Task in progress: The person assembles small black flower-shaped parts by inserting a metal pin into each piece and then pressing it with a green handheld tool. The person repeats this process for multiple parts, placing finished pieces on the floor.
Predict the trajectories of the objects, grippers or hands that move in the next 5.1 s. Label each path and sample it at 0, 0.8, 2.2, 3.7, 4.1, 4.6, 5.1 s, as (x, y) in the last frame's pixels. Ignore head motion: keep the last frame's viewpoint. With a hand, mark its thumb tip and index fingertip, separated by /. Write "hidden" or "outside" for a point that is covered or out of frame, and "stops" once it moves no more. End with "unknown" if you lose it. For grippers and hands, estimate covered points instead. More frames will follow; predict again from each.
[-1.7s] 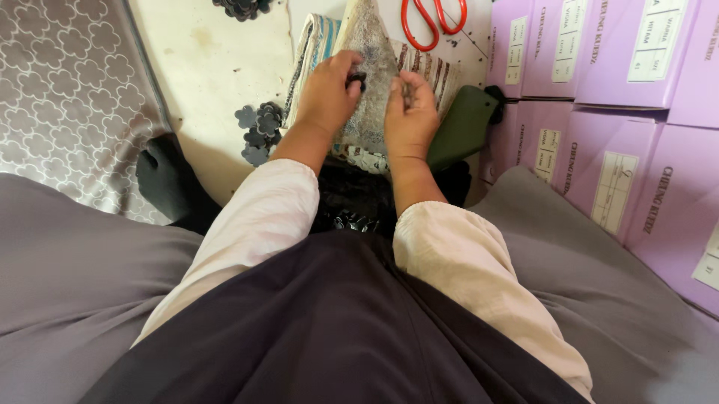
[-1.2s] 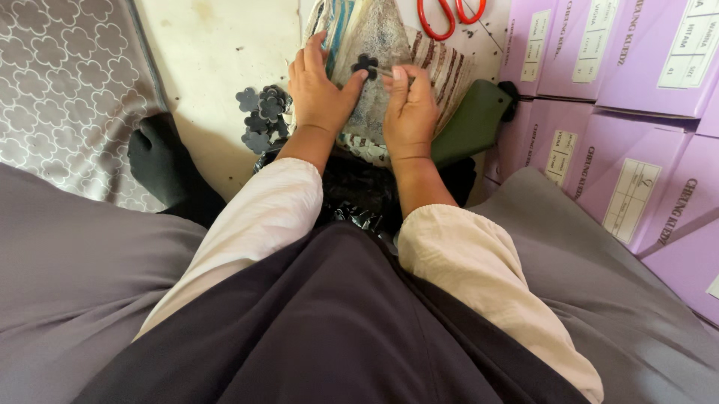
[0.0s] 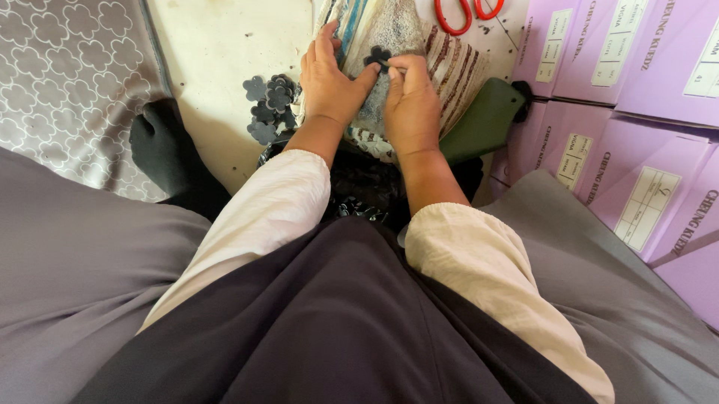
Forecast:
green plastic shoe last: (483, 120) (483, 120) (484, 108) (478, 37) (431, 27) (423, 33) (418, 40)
left hand: (374, 69)/(335, 21) (385, 67)/(388, 39) (390, 63)/(390, 53) stops
right hand: (393, 69)/(396, 63) (388, 65)/(391, 57) (443, 110)/(483, 111) (400, 97)/(481, 62) (388, 102)/(473, 47) (391, 110)/(464, 60) (390, 110)/(470, 51)

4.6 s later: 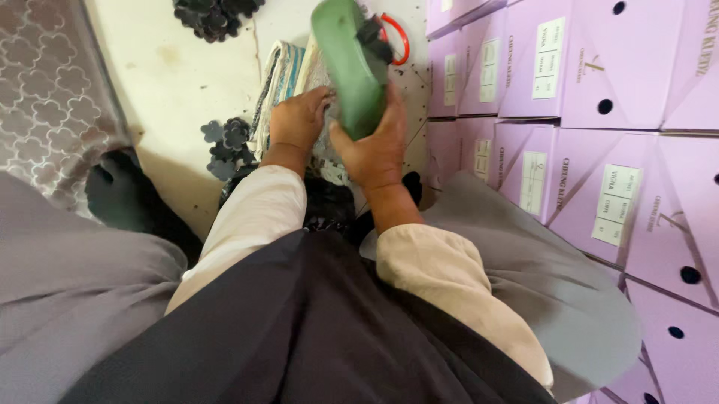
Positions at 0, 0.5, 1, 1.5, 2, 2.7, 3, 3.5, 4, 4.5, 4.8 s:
green plastic shoe last: (353, 70) (350, 75) (350, 80) (382, 87) (414, 138) (410, 145) stops
thin metal punch pin: hidden hidden hidden (332, 95) (337, 94) (344, 92) (346, 72) (343, 78) (335, 76) (345, 100) (342, 108)
black flower-shaped piece: hidden hidden hidden hidden (319, 98) (327, 82) (330, 52) (332, 67) (287, 31) hidden hidden
left hand: (329, 97)/(330, 90) (329, 96)/(330, 90) (326, 97)/(330, 86) (326, 96)/(330, 89) (320, 109)/(306, 73) (315, 95)/(306, 74) (328, 59)/(327, 50) (326, 71)/(323, 65) (286, 39)/(273, 26) (193, 48)/(182, 46) (213, 129)/(204, 122)
right hand: (338, 127)/(385, 86) (337, 127)/(387, 79) (340, 131)/(387, 79) (358, 134)/(407, 102) (397, 153)/(442, 151) (341, 96)/(343, 90) (344, 79)/(346, 71) (352, 85)/(352, 91) (338, 92)/(334, 110) (355, 106)/(344, 122) (349, 113)/(341, 126)

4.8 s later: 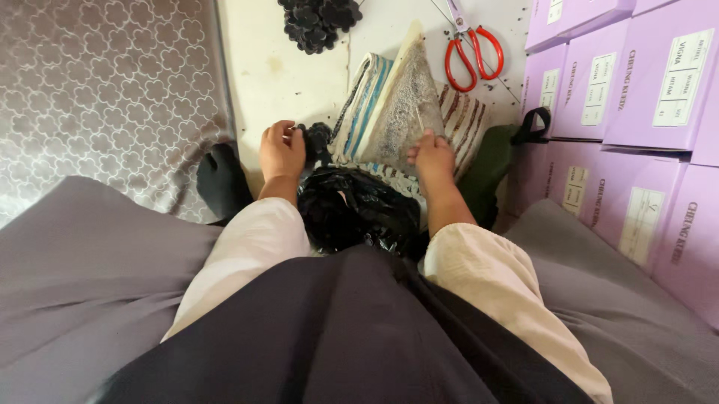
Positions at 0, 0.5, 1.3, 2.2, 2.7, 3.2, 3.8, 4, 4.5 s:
thin metal punch pin: (420, 120) (418, 123) (434, 126) (419, 108) (432, 107) (446, 112) (432, 112) stops
black flower-shaped piece: (299, 131) (301, 133) (387, 105) (400, 105) (400, 107) (413, 98) (406, 112) (403, 113) (401, 123)
left hand: (299, 131)/(293, 124) (306, 134)/(293, 124) (387, 109)/(385, 98) (396, 114)/(389, 107) (400, 117)/(398, 101) (403, 105)/(407, 104) (403, 118)/(399, 100) (406, 118)/(399, 114) (403, 131)/(395, 108)
right hand: (426, 125)/(417, 138) (420, 130)/(412, 143) (435, 131)/(441, 130) (428, 110)/(426, 106) (442, 111)/(441, 107) (456, 113)/(453, 111) (442, 111)/(441, 111) stops

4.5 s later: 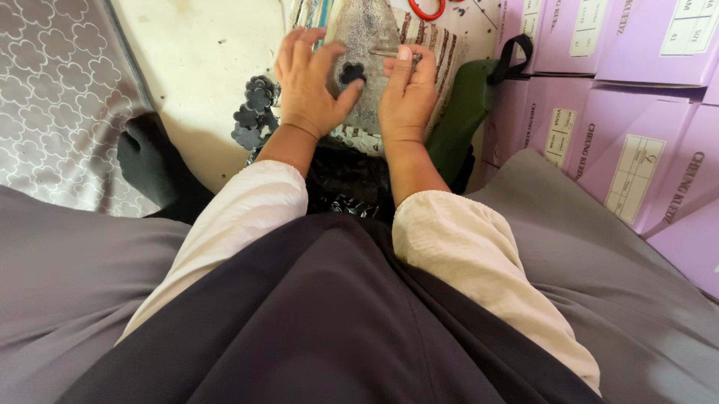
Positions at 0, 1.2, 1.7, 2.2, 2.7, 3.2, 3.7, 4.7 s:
green plastic shoe last: (464, 110) (464, 110) (464, 110) (464, 110) (464, 110) (464, 110) (464, 100) (367, 37)
thin metal punch pin: (391, 54) (372, 53) (366, 53) (365, 48) (364, 53) (365, 46) (360, 43) hidden
black flower-shaped piece: (352, 74) (352, 46) (351, 46) (347, 48) hidden hidden hidden hidden
left hand: (356, 84)/(342, 54) (344, 56)/(313, 20) (346, 56)/(310, 17) (303, 51)/(282, 16) (358, 51)/(359, 33) (356, 54)/(361, 43) (358, 49)/(355, 38) (353, 53)/(355, 40)
right hand: (403, 52)/(402, 51) (380, 55)/(382, 50) (368, 58)/(371, 52) (359, 48)/(361, 41) (354, 52)/(357, 46) (363, 59)/(400, 29) (441, 108)/(484, 124) (362, 94)/(403, 29)

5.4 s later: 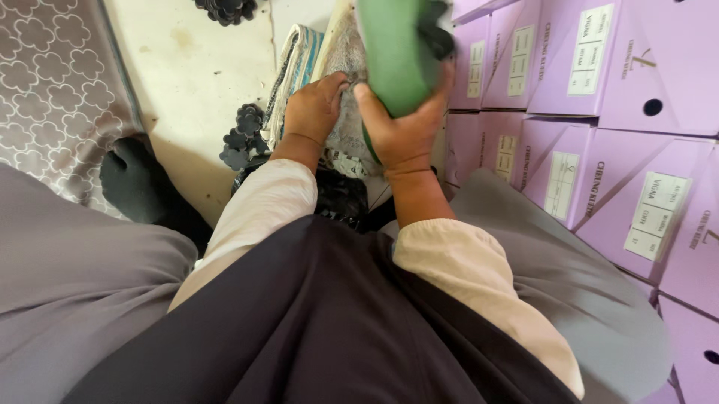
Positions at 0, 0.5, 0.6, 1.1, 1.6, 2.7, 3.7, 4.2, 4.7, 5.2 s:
green plastic shoe last: (398, 56) (396, 58) (405, 68) (440, 61) (392, 51) (429, 131) stops
thin metal punch pin: (349, 81) (349, 82) (349, 81) (347, 82) (347, 81) hidden (359, 50) (352, 49) (352, 55) (388, 82)
black flower-shaped piece: hidden hidden hidden hidden hidden (335, 85) (340, 29) (340, 30) outside hidden
left hand: (345, 86)/(343, 80) (344, 86)/(343, 82) (343, 84)/(343, 80) (344, 85)/(342, 83) (344, 84)/(341, 80) (325, 104)/(297, 62) (332, 35)/(333, 28) (334, 36)/(329, 27) outside (257, 122)/(237, 110)
right hand: (366, 94)/(415, 62) (365, 98)/(420, 61) (358, 106)/(386, 83) (362, 100)/(395, 69) (364, 86)/(410, 49) (360, 102)/(374, 67) (362, 56)/(370, 52) (358, 51)/(343, 69) (357, 67)/(345, 87) (384, 88)/(377, 99)

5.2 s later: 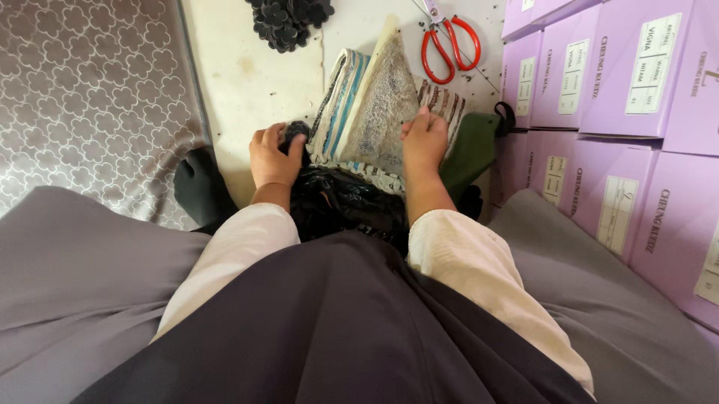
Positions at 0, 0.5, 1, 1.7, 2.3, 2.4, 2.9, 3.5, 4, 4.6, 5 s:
thin metal punch pin: (428, 101) (421, 109) (418, 116) (423, 118) (411, 101) (404, 107) (392, 112) (400, 109) stops
black flower-shaped piece: hidden (284, 133) (276, 135) (328, 95) (382, 103) stops
left hand: (301, 138)/(285, 127) (291, 132)/(278, 127) (283, 145)/(267, 139) (336, 101)/(328, 93) (378, 109)/(371, 104) (376, 110)/(370, 110) (375, 107)/(367, 110) (376, 108)/(354, 93) (377, 106)/(354, 94) (378, 106)/(354, 94) (366, 113)/(355, 91)
right hand: (423, 107)/(416, 117) (416, 117)/(415, 129) (413, 122)/(414, 132) (416, 124)/(422, 120) (419, 103)/(419, 99) (407, 109)/(406, 104) (393, 116)/(390, 109) (398, 111)/(400, 106) (396, 110)/(396, 105) stops

